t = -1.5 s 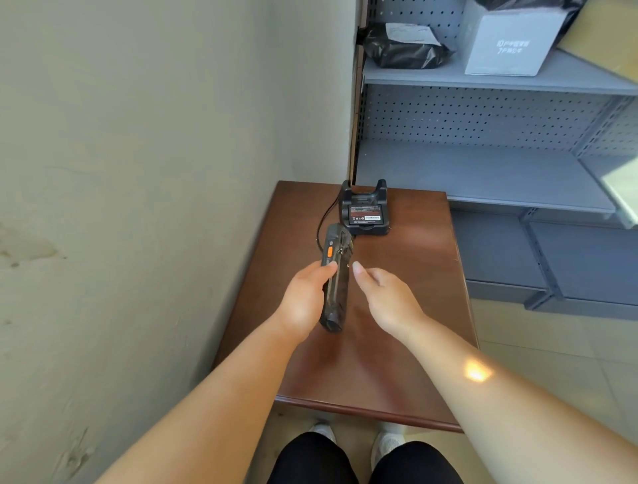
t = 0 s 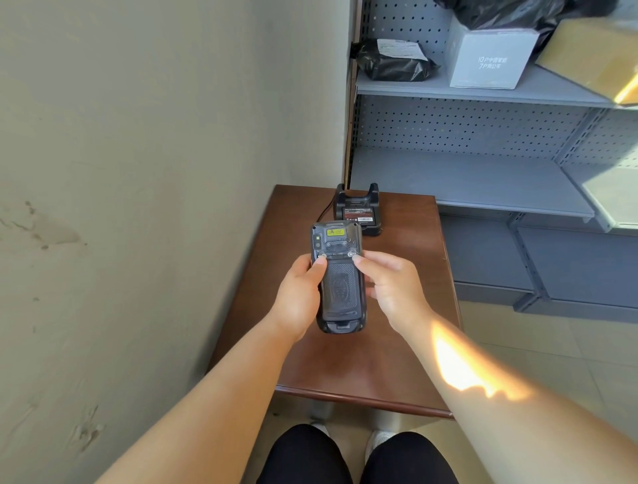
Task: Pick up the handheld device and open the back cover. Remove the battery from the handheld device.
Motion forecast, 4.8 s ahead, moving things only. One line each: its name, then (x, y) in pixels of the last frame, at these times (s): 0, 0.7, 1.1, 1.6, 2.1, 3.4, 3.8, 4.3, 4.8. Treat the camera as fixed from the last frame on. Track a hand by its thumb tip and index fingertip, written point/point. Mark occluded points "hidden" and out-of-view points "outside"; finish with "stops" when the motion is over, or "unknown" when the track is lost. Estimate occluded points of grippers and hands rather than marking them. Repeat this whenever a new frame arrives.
black handheld scanner: (339, 277) (342, 279) (345, 280) (343, 280) (342, 283) (338, 285) (332, 286) (324, 297) (324, 312)
black back cover: (341, 289) (344, 292) (347, 294) (345, 293) (343, 296) (341, 300) (340, 302) (375, 300) (387, 326)
black battery with red and white label: hidden hidden hidden hidden hidden hidden hidden (326, 307) (326, 322)
left hand: (321, 258)/(334, 260) (327, 259)/(338, 261) (327, 263)/(342, 262) (326, 258)/(339, 261) (327, 258)/(332, 266) (319, 255)/(329, 262) (314, 258)/(324, 268) (307, 269)/(316, 280) (310, 287)/(319, 296)
right hand: (355, 257)/(344, 253) (357, 251)/(348, 259) (360, 253)/(349, 257) (359, 254)/(350, 262) (356, 257)/(348, 261) (331, 276)/(335, 259) (337, 284)/(345, 271) (378, 278)/(379, 267) (384, 308)/(386, 299)

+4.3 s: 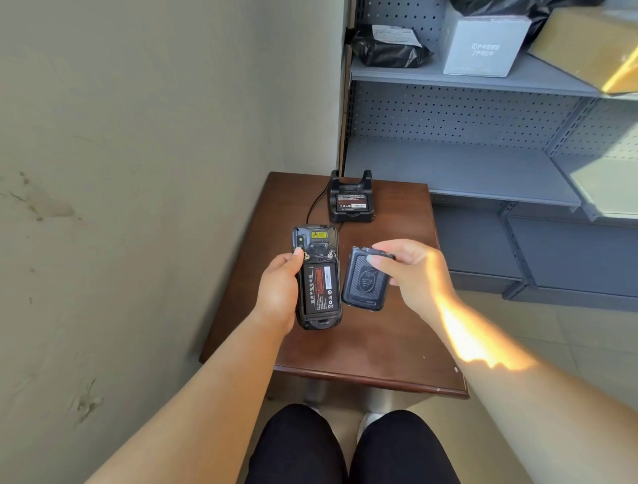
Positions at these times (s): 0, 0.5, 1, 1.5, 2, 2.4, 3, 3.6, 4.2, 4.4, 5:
black handheld scanner: (317, 277) (317, 293) (330, 296) (332, 294) (331, 293) (330, 292) (334, 295) (327, 283) (323, 279) (321, 278) (317, 275)
black back cover: (367, 279) (378, 306) (384, 317) (387, 314) (380, 319) stops
black battery with red and white label: (319, 287) (319, 303) (331, 306) (333, 304) (333, 304) (333, 303) (336, 306) (329, 290) (323, 285) (322, 280) (322, 276)
left hand: (301, 251)/(309, 261) (304, 269)/(313, 278) (318, 273)/(327, 280) (320, 270)/(330, 277) (318, 268)/(329, 274) (314, 266)/(327, 273) (319, 267)/(329, 278) (310, 254)/(326, 263) (305, 255)/(324, 261) (302, 255)/(320, 260) (297, 252)/(312, 257)
right hand: (370, 258)/(371, 248) (376, 289)/(378, 281) (382, 298)/(381, 293) (379, 289)/(381, 281) (338, 289)/(335, 277) (332, 293)/(332, 272) (335, 287)/(337, 281) (335, 316)/(330, 266) (348, 300)/(329, 277) (344, 296)/(331, 275) (333, 285)/(338, 271)

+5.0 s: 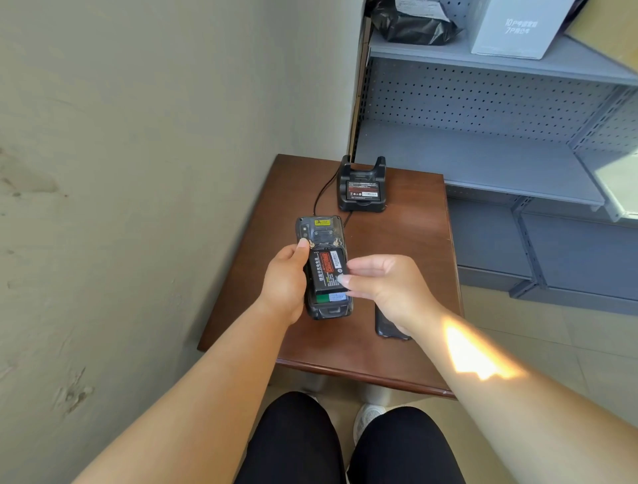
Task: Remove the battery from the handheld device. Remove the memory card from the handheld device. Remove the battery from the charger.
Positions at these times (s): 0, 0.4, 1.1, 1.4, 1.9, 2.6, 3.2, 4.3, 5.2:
black handheld scanner: (324, 267) (312, 273) (303, 286) (303, 287) (304, 290) (303, 296) (292, 297) (288, 302) (288, 302)
black battery with red and white label: (329, 269) (347, 274) (351, 299) (348, 300) (347, 300) hidden hidden (345, 303) (345, 303)
left hand: (304, 242)/(319, 248) (296, 244)/(307, 257) (288, 258)/(299, 267) (286, 259)/(299, 267) (286, 264)/(299, 270) (292, 288)/(300, 280) (274, 288)/(275, 279) (285, 239)/(284, 239) (361, 200)/(356, 173)
right hand: (341, 280)/(347, 264) (360, 290)/(366, 268) (355, 311)/(364, 299) (350, 309)/(361, 300) (354, 305)/(361, 302) (314, 295)/(320, 289) (299, 295)/(308, 300) (340, 249)/(339, 255) (389, 193)/(392, 195)

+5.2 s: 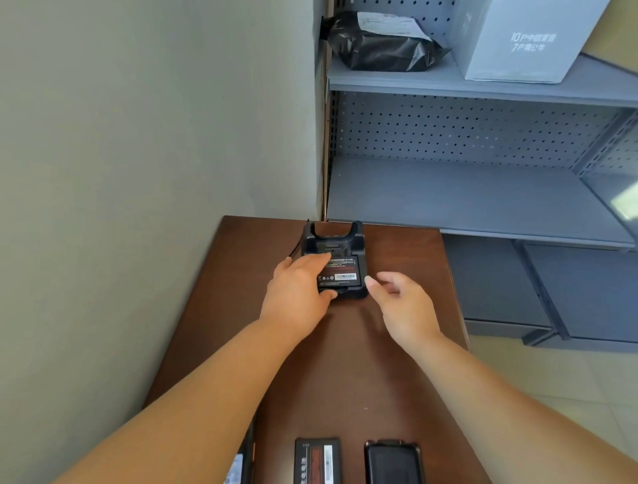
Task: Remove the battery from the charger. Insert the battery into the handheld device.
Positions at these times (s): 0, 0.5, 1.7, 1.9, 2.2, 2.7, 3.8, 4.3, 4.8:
black handheld scanner: (238, 464) (238, 464) (238, 464) (238, 464) (238, 464) (238, 464) (238, 458) (231, 442) (219, 435)
black battery with dark red label: (337, 271) (339, 270) (327, 274) (321, 295) (309, 338) (288, 421) outside outside outside
left hand: (333, 288)/(323, 247) (345, 286)/(336, 244) (335, 291)/(313, 254) (336, 312)/(307, 275) (329, 357)/(294, 316) (251, 425)/(235, 385) (196, 457)/outside (185, 457)/(196, 476) (164, 451)/(188, 438)
right hand: (371, 275)/(377, 271) (368, 271)/(365, 270) (374, 274)/(363, 293) (352, 288)/(338, 313) (321, 340)/(319, 363) (299, 406)/(293, 403) (258, 453)/outside (248, 448)/(231, 481) (229, 460)/(215, 474)

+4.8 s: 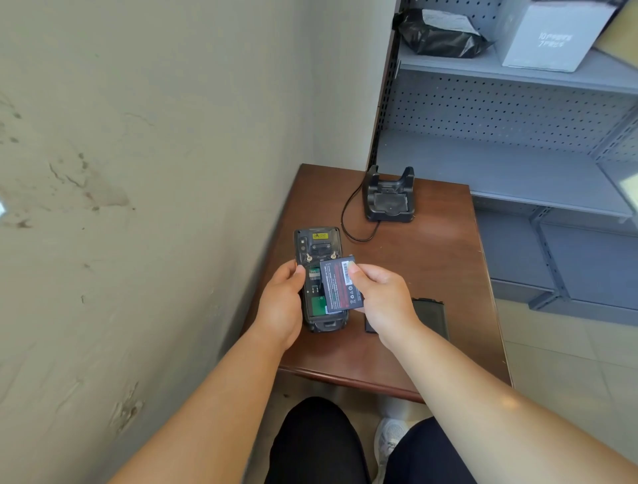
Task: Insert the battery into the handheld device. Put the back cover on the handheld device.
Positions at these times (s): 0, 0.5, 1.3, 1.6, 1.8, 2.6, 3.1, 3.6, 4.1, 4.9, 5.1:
black handheld scanner: (321, 279) (325, 274) (322, 272) (323, 270) (326, 271) (332, 286) (345, 302) (351, 309) (349, 311) (350, 306) (349, 303)
black back cover: (428, 322) (428, 322) (428, 322) (428, 322) (428, 322) (428, 322) (428, 322) (424, 323) (421, 320) (438, 287) (425, 269)
black battery with dark red label: (341, 284) (336, 290) (328, 278) (330, 277) (329, 279) (335, 296) (350, 312) (356, 319) (355, 320) (355, 316) (354, 314)
left hand: (302, 268)/(317, 262) (306, 262)/(322, 257) (302, 258)/(319, 254) (310, 257)/(325, 254) (324, 271)/(328, 257) (329, 287)/(329, 275) (345, 296)/(346, 289) (351, 303)/(353, 297) (351, 304)/(350, 297) (337, 288)/(350, 290) (335, 285)/(348, 285)
right hand: (349, 262)/(343, 267) (342, 269)/(344, 275) (324, 301)/(336, 263) (324, 301)/(341, 259) (326, 304)/(340, 263) (343, 305)/(360, 261) (420, 319)/(442, 308) (415, 332)/(450, 326) (403, 335)/(447, 324) (433, 299)/(446, 291) (428, 277)/(432, 270)

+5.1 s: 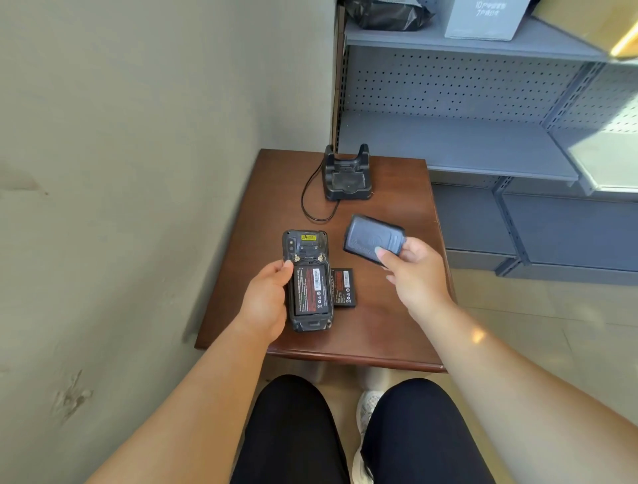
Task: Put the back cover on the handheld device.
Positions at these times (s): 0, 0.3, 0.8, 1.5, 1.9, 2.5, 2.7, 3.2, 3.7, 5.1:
black back cover: (374, 239) (342, 252) (319, 279) (310, 286) (309, 286) (317, 275) (323, 257) (326, 246) (317, 257) (302, 282)
black battery with dark red label: (311, 289) (309, 289) hidden hidden hidden (303, 301) (307, 288) (308, 284) (303, 289) hidden
left hand: (291, 263)/(303, 262) (290, 261)/(303, 257) (288, 258)/(307, 255) (288, 258)/(305, 257) (299, 261)/(310, 259) (289, 257)/(306, 259) (275, 247)/(308, 257) (275, 246)/(309, 259) (268, 247)/(306, 256) (278, 256)/(303, 256)
right hand: (378, 247)/(381, 240) (358, 247)/(356, 231) (326, 259)/(321, 246) (315, 267)/(306, 252) (313, 267)/(304, 252) (328, 256)/(329, 249) (341, 248)/(344, 226) (335, 257)/(337, 232) (321, 264)/(320, 250) (308, 286)/(314, 244)

